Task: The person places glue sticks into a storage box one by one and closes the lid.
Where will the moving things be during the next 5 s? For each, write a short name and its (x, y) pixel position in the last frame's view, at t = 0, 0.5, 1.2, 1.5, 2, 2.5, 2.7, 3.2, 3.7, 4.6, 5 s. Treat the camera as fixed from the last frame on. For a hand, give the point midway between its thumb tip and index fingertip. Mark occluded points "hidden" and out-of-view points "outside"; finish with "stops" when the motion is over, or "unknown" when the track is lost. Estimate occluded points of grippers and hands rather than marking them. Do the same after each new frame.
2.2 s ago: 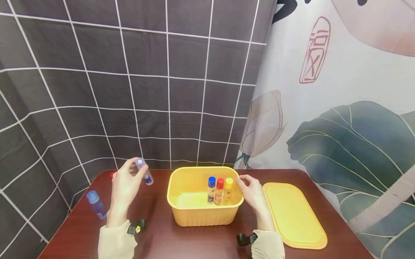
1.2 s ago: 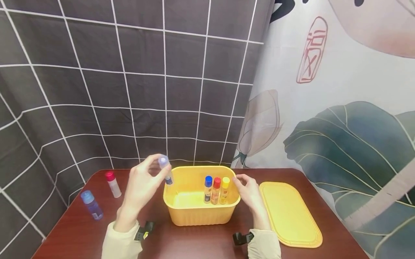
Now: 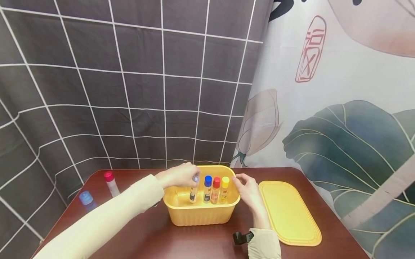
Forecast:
left hand: (199, 185) (201, 186) (205, 187) (205, 188) (207, 180) (202, 175) (190, 171) (153, 178) (116, 180) (92, 190) (94, 194)

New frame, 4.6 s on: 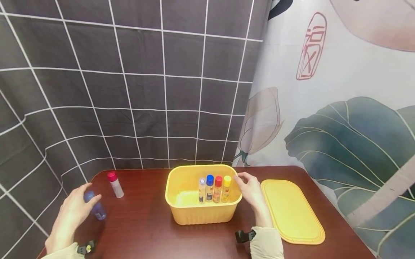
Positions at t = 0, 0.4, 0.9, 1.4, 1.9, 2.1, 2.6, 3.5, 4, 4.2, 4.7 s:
translucent light blue glue stick: (95, 206) (96, 206) (95, 207) (94, 205) (100, 196) (103, 192) (132, 173) (182, 171) (190, 182) (191, 185) (193, 189)
left hand: (96, 190) (98, 193) (94, 196) (94, 194) (99, 186) (103, 183) (136, 164) (190, 164) (198, 178) (198, 181) (199, 184)

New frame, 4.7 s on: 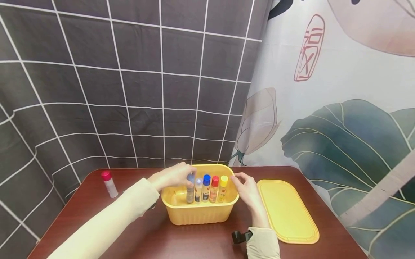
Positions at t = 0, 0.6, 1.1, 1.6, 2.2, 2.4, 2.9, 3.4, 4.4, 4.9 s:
left hand: (196, 184) (197, 186) (197, 186) (198, 182) (191, 169) (184, 169) (160, 172) (138, 168) (125, 169) (119, 169)

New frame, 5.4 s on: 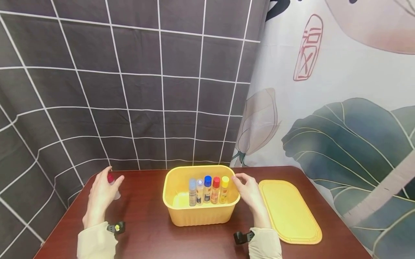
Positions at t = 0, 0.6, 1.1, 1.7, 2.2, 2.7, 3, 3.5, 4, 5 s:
white glue stick with magenta cap: (113, 186) (112, 186) (112, 185) (118, 175) (132, 173) (149, 174) (157, 177) (169, 178) (175, 183) (182, 191)
left hand: (117, 172) (111, 177) (112, 176) (118, 167) (133, 164) (151, 167) (160, 170) (175, 171) (183, 176) (188, 186)

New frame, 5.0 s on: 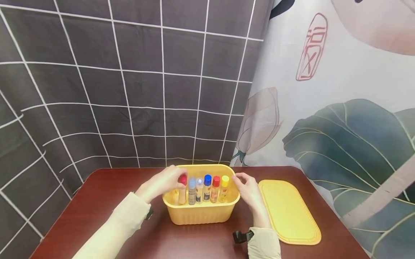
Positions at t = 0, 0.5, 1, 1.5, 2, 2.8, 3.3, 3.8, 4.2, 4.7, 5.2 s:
left hand: (188, 185) (188, 187) (188, 188) (190, 188) (189, 181) (178, 173) (170, 175) (170, 179) stops
right hand: (235, 177) (235, 177) (235, 177) (235, 177) (235, 178) (235, 177) (236, 177) (235, 177) (237, 176) (245, 174) (267, 178)

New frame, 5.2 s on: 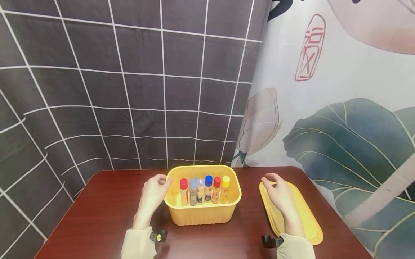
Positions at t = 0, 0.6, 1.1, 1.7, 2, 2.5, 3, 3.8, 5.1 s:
yellow plastic box lid: (293, 210) (293, 210) (293, 210) (290, 212) (289, 212) (288, 211) (287, 208) (291, 193) (245, 156)
right hand: (268, 178) (299, 190) (314, 207) unknown

